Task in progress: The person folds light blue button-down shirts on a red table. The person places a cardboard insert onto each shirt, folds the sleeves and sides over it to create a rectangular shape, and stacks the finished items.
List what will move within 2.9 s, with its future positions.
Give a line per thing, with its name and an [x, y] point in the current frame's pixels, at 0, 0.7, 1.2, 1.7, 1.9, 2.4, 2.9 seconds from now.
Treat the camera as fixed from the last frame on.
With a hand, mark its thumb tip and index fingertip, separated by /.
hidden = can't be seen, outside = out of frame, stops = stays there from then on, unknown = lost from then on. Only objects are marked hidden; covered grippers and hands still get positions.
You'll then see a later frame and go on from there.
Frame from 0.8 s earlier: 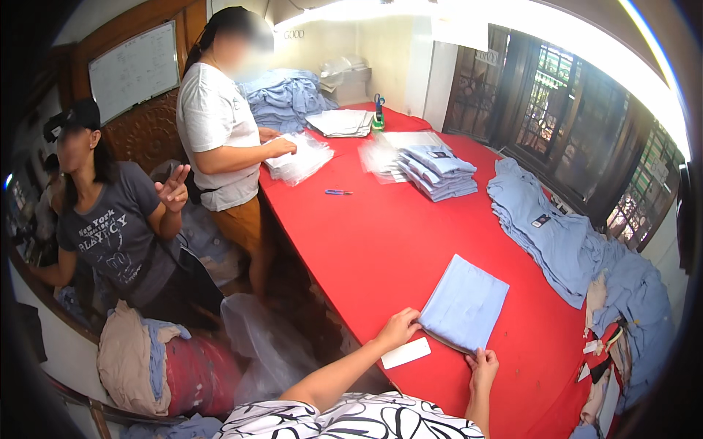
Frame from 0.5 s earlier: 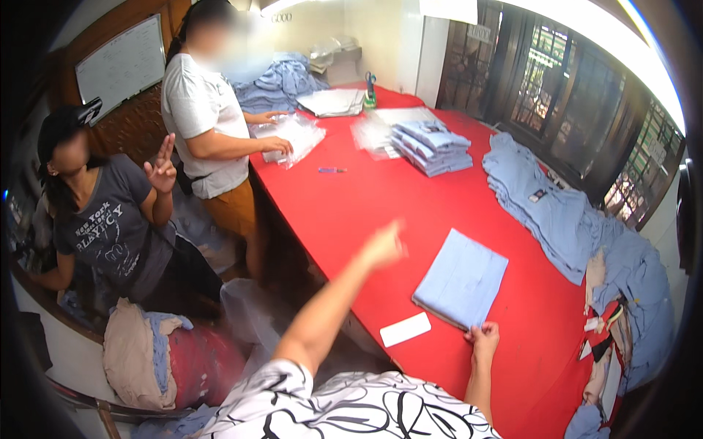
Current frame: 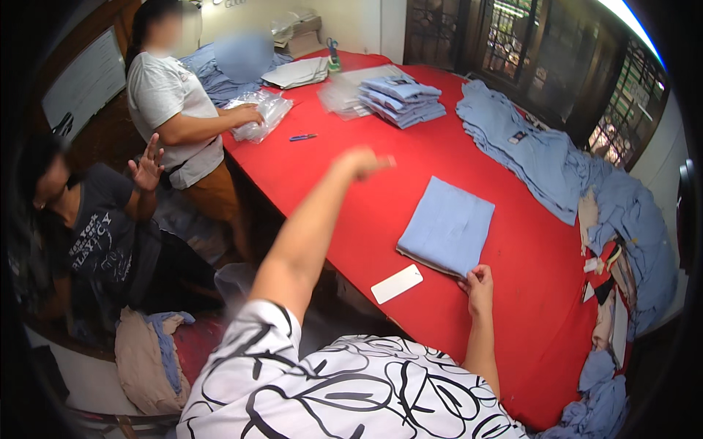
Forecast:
folded light blue shirt with white tag: [447, 227] [470, 255] [440, 275] [438, 192] [407, 93] [393, 112] [387, 98]
left hand: [388, 166]/[363, 176] [434, 201]/[437, 191] [424, 216]/[417, 215] [412, 148]/[419, 142] [400, 54]/[399, 52] [399, 90]/[387, 90] [391, 57]/[384, 56]
right hand: [466, 273]/[470, 269] [532, 245]/[531, 235] [486, 244]/[490, 238] [475, 200]/[479, 181] [439, 91]/[445, 85] [406, 107]/[419, 100] [511, 165]/[513, 162]

